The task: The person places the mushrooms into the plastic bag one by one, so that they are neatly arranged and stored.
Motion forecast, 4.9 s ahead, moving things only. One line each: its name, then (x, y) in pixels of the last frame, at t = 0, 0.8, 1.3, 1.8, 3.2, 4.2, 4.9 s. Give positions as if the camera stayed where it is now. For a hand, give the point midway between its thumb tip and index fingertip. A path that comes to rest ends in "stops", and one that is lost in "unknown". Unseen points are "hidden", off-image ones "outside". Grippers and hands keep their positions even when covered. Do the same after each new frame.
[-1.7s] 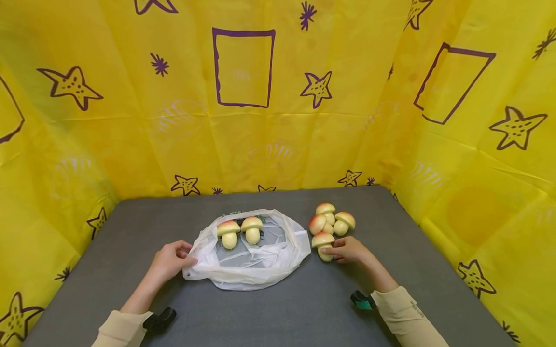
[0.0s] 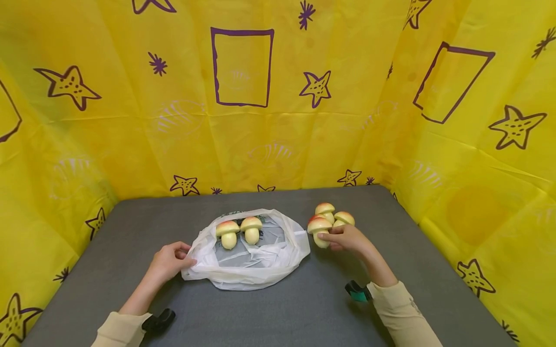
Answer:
yellow mushroom with red-tinted cap: (321, 232) (306, 220) (298, 216) (291, 214) (276, 213) (272, 220) (274, 225)
right hand: (320, 240) (306, 226) (299, 220) (292, 217) (277, 216) (269, 228) (272, 232)

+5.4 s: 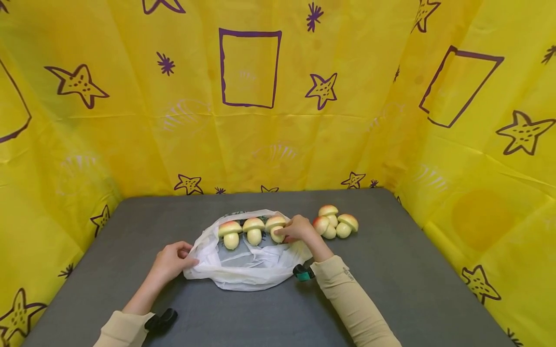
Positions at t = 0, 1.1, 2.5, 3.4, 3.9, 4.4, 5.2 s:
right hand: (276, 237) (306, 222) (349, 230) stops

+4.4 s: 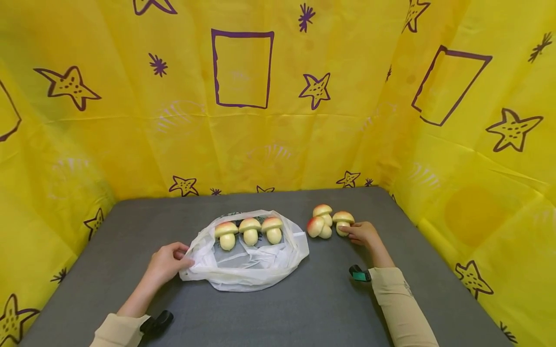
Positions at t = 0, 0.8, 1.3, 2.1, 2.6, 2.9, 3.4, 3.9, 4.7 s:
yellow mushroom with red-tinted cap: (343, 223) (346, 222) (346, 220) (336, 215) (325, 213) (320, 211) (309, 213) (295, 215) (281, 219)
right hand: (343, 230) (347, 229) (345, 227) (334, 224) (324, 223) (318, 222) (307, 223) (294, 225) (279, 230)

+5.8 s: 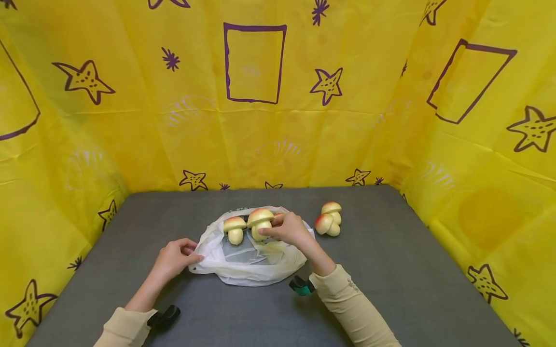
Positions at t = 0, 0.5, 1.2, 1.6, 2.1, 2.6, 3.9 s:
yellow mushroom with red-tinted cap: (261, 223) (249, 228) (239, 241) (237, 249) stops
right hand: (260, 235) (249, 242) (240, 255) (238, 262) (240, 266) stops

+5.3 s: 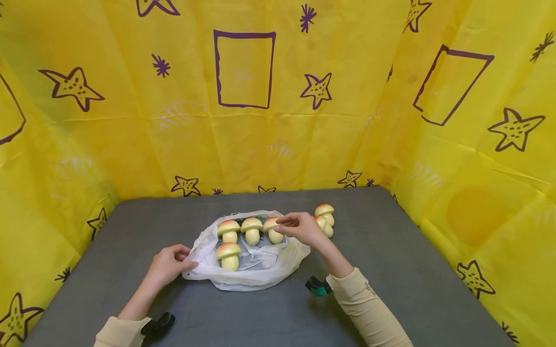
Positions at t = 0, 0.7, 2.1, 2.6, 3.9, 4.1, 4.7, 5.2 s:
right hand: (273, 228) (301, 218) (327, 221) (325, 227) (319, 233) stops

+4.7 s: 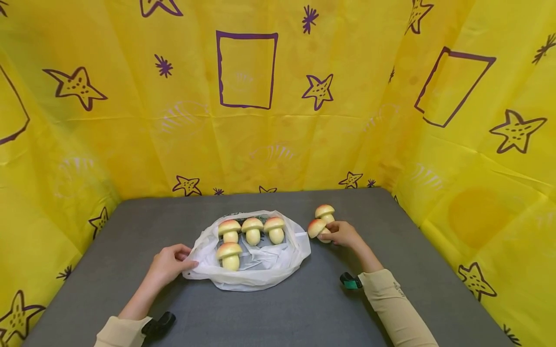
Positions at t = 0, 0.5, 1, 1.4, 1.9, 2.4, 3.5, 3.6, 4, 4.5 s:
yellow mushroom with red-tinted cap: (319, 229) (319, 229) (321, 230) (322, 229) (318, 226) (313, 223) (296, 222) (294, 222) (287, 223) (277, 226)
right hand: (321, 234) (320, 233) (322, 234) (323, 235) (319, 232) (313, 231) (296, 228) (294, 227) (287, 228) (276, 230)

